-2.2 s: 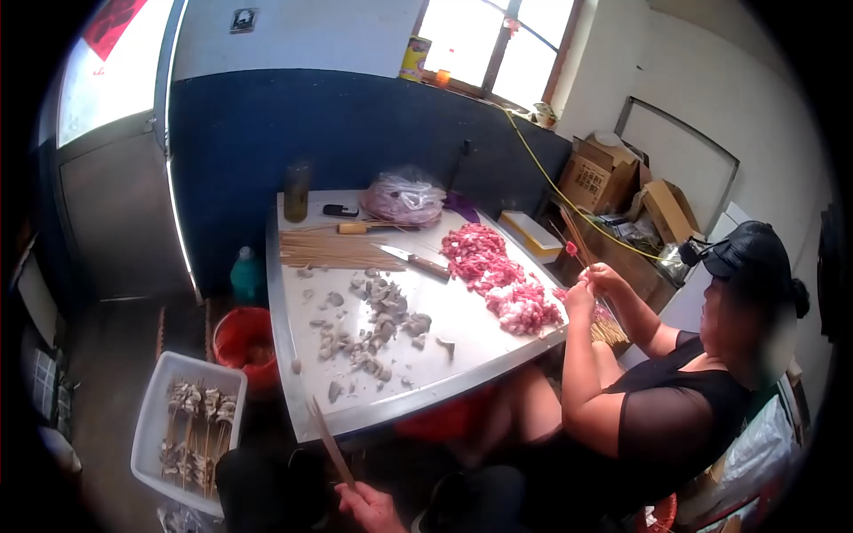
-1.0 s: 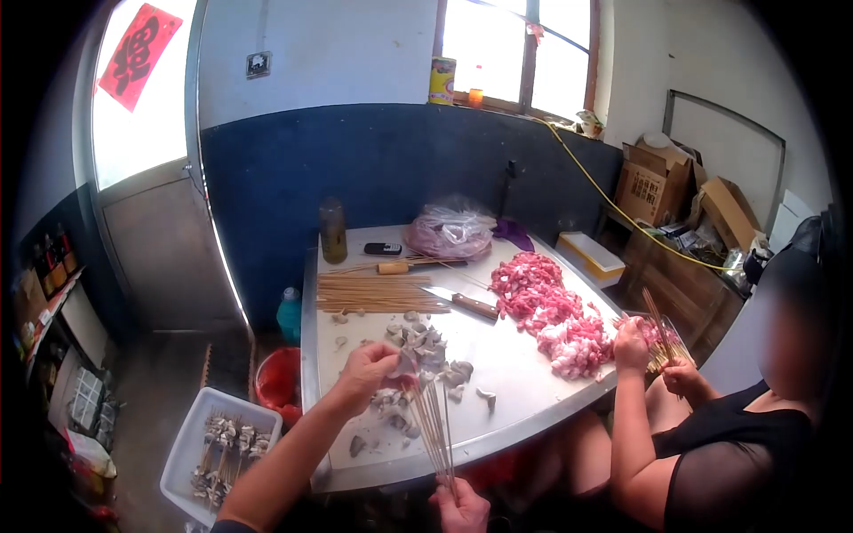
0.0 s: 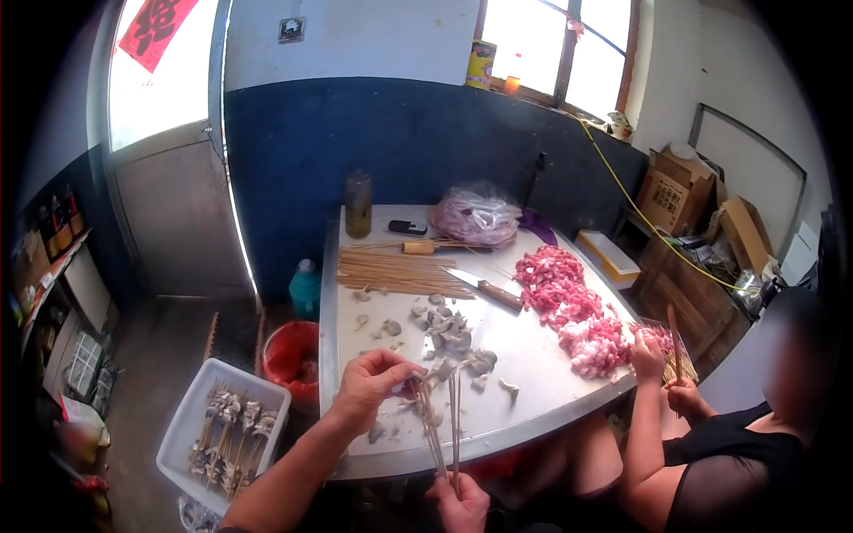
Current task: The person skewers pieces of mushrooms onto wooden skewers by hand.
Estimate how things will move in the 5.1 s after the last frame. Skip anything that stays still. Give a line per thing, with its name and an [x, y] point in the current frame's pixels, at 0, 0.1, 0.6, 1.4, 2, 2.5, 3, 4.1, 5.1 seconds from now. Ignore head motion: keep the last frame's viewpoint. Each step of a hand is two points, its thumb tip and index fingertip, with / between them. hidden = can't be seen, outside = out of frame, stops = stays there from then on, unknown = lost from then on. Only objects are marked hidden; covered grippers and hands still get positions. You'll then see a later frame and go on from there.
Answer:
small bunch of wooden skewers: [448, 433] [448, 433] [448, 439] [470, 437] [514, 433] [488, 437] [487, 438] [535, 438] [500, 439]
single wooden mushroom skewer: hidden hidden hidden [427, 437] [468, 424] [444, 434] [441, 432] [491, 431] [452, 432]
gray oyster mushroom piece: [408, 385] [403, 384] [402, 380] [413, 394] [466, 422] [441, 427] [437, 429] [488, 433] [449, 433]
gray oyster mushroom piece: hidden hidden hidden hidden [453, 363] [432, 374] [431, 377] [487, 423] [446, 425]
gray oyster mushroom piece: hidden hidden hidden hidden hidden hidden hidden [489, 360] [449, 383]
left hand: [407, 367]/[410, 367] [405, 366]/[407, 368] [396, 360]/[397, 362] [410, 378]/[404, 378] [452, 363]/[442, 361] [431, 375]/[427, 367] [431, 380]/[429, 371] [477, 366]/[485, 360] [440, 380]/[444, 374]
right hand: [439, 481]/[434, 485] [441, 479]/[437, 486] [435, 484]/[439, 490] [447, 477]/[442, 485] [479, 473]/[474, 480] [460, 478]/[455, 484] [458, 479]/[452, 486] [496, 475]/[492, 482] [468, 478]/[463, 485]

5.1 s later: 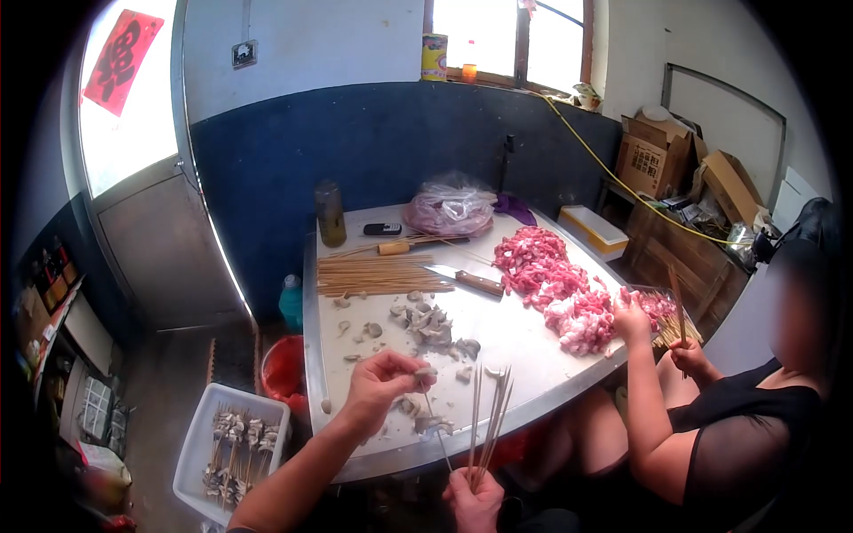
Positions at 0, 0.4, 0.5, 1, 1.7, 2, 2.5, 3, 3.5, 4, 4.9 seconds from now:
small bunch of wooden skewers: [485, 429] [509, 427] [523, 425] [549, 428] [501, 431] [503, 429] [520, 429] [535, 429] [532, 429] [511, 430] [514, 431]
single wooden mushroom skewer: [436, 426] [461, 425] [476, 418] [506, 418] [452, 429] [454, 430] [471, 428] [486, 421] [483, 426] [461, 431] [463, 430]
gray oyster mushroom piece: [424, 378] [456, 418] [474, 413] [504, 408] hidden hidden hidden hidden hidden hidden hidden
gray oyster mushroom piece: [494, 373] [494, 373] [494, 373] [496, 365] [437, 379] [445, 387] [470, 420] [484, 414] [483, 417] hidden hidden
gray oyster mushroom piece: [468, 348] [468, 348] [468, 348] [468, 348] [468, 348] [468, 348] [468, 348] [474, 347] [474, 350] [453, 377] [458, 401]
left hand: [415, 376]/[418, 370] [445, 402]/[457, 400] [450, 384]/[464, 375] [489, 369]/[497, 368] [438, 380]/[433, 369] [434, 376]/[432, 367] [464, 410]/[467, 409] [469, 340]/[474, 331] [469, 352]/[467, 352] [441, 375]/[447, 369] [440, 335]/[448, 326]
right hand: [458, 471]/[454, 478] [477, 469]/[472, 477] [488, 466]/[482, 474] [512, 465]/[506, 472] [468, 472]/[464, 478] [470, 472]/[466, 477] [481, 471]/[479, 477] [495, 468]/[491, 474] [496, 469]/[490, 475] [476, 473]/[472, 478] unknown

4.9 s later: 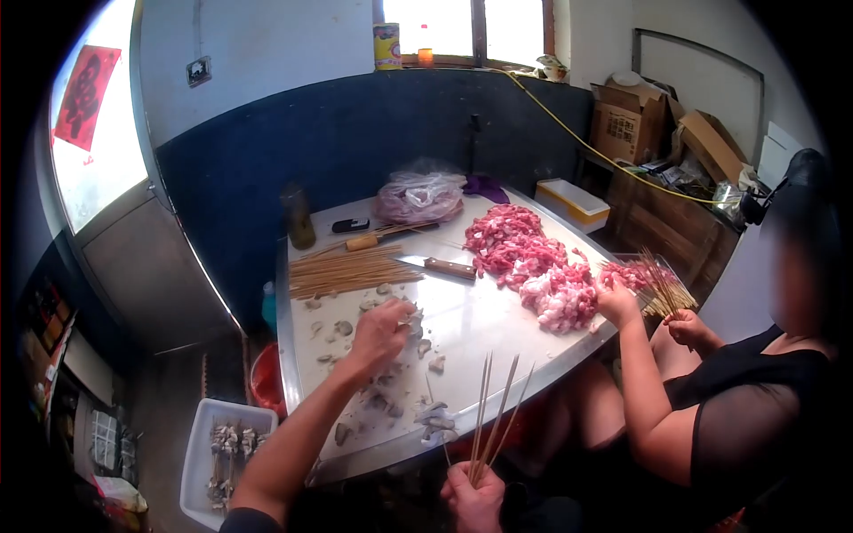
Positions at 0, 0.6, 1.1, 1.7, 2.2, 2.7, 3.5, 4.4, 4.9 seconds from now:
single wooden mushroom skewer: [434, 424] [435, 423] [431, 425] [426, 428] [438, 421] [431, 425] hidden [452, 444] [442, 442]
gray oyster mushroom piece: [408, 320] [394, 353] [400, 375] [418, 400] [433, 405] [425, 408] hidden hidden hidden
gray oyster mushroom piece: hidden hidden hidden hidden hidden [392, 338] [409, 379] [444, 427] [434, 424]
left hand: [406, 327]/[414, 317] [396, 353]/[396, 349] [402, 376]/[402, 368] [401, 402]/[409, 395] [408, 333]/[417, 326] [394, 343]/[395, 339] [399, 380]/[400, 375] [445, 432]/[449, 422] [401, 340]/[399, 330]

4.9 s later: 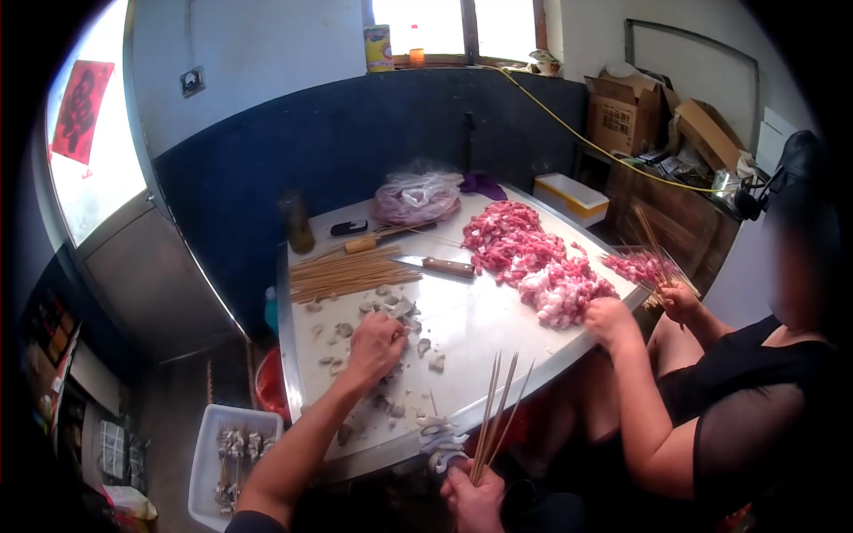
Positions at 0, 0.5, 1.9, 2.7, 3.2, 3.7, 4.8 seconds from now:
small bunch of wooden skewers: [494, 420] [482, 424] [487, 425] [488, 422] [482, 423] [476, 424] [484, 424]
single wooden mushroom skewer: [443, 440] [430, 446] [437, 446] [437, 440] [432, 444] [426, 448] [437, 447]
pale oyster mushroom piece: hidden [402, 387] [430, 421] [427, 425] [422, 428] [416, 430] hidden
gray oyster mushroom piece: hidden hidden hidden [391, 311] [403, 377] [416, 395] [434, 423]
left hand: [400, 339]/[398, 330] [402, 391]/[400, 383] [418, 409]/[416, 405] [384, 314]/[382, 315] [391, 383]/[394, 374] [406, 402]/[406, 390] [412, 428]/[422, 419]

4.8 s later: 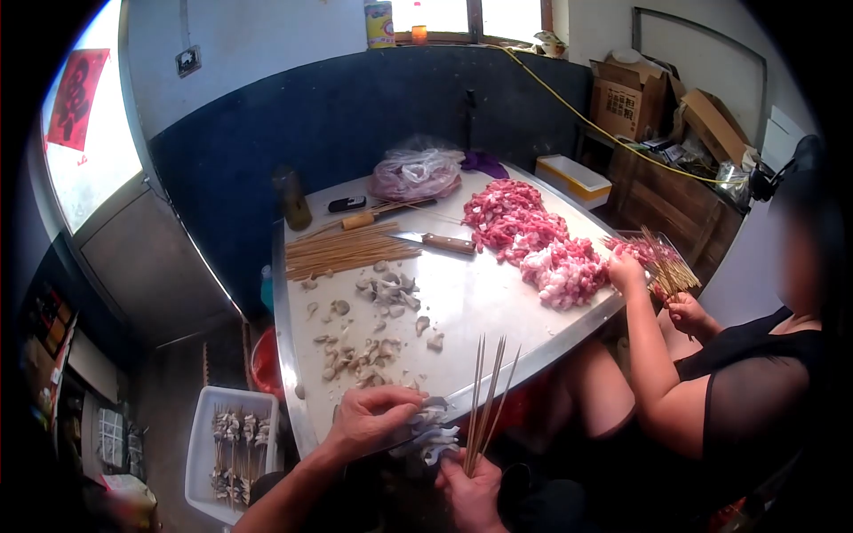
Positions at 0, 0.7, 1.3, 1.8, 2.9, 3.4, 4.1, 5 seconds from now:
small bunch of wooden skewers: [484, 406] [471, 406] [404, 431] [431, 512] [431, 512] [435, 510] [440, 513] [461, 512]
single wooden mushroom skewer: [435, 430] [418, 414] [348, 424] [323, 430] [352, 459] [354, 457] [360, 458] [390, 475]
gray oyster mushroom piece: [432, 405] [406, 383] hidden hidden hidden hidden hidden hidden
left hand: [410, 410]/[420, 400] [367, 404]/[359, 389] [332, 408]/[335, 390] [310, 410]/[313, 396] [337, 447]/[340, 427] [340, 448]/[345, 430] [349, 457]/[356, 437] [378, 477]/[390, 462]
right hand: [447, 459]/[441, 457] [441, 459]/[434, 458] [396, 479]/[395, 477] outside outside outside outside outside

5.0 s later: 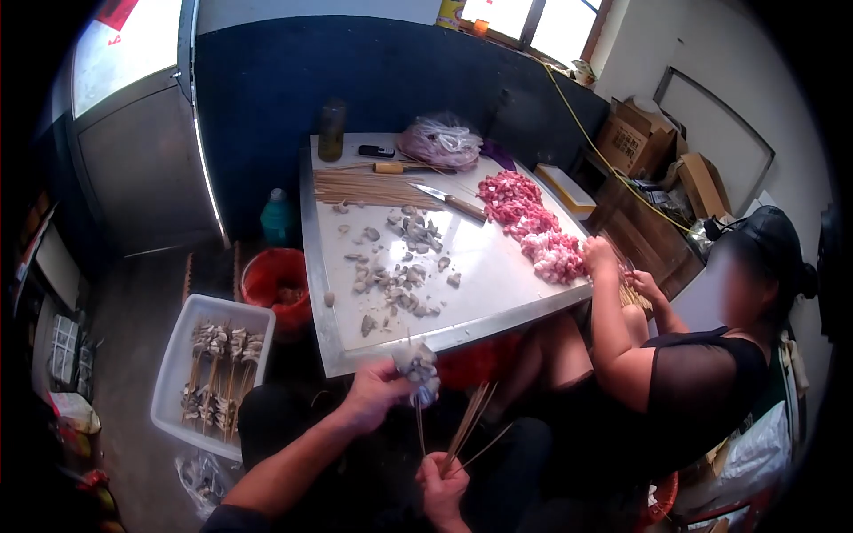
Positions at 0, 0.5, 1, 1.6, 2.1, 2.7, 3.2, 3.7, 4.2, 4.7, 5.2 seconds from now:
small bunch of wooden skewers: [468, 426] [463, 422] [464, 426] [475, 428] [471, 433] [474, 431] [436, 405] [451, 401] [462, 408] [467, 411] [451, 425]
single wooden mushroom skewer: [417, 382] [412, 387] [417, 396] [428, 408] [428, 419] [431, 427] [423, 417] [429, 420] [431, 426] [430, 435] [423, 418]
left hand: [418, 376]/[427, 364] [400, 354]/[404, 343] [406, 366]/[413, 362] [423, 383]/[427, 381] [428, 395]/[431, 394] [432, 405]/[435, 402] [425, 394]/[427, 393] [429, 402]/[431, 401] [433, 403]/[435, 403] [438, 419]/[439, 406] [430, 403]/[431, 392]
right hand: [425, 458]/[427, 458] [433, 454]/[434, 454] [432, 460]/[434, 460] [433, 464]/[434, 464] [431, 469]/[431, 468] [431, 464]/[433, 464] [423, 443]/[420, 438] [428, 438]/[421, 439] [431, 441]/[426, 446] [428, 445]/[424, 448] [420, 457]/[413, 462]

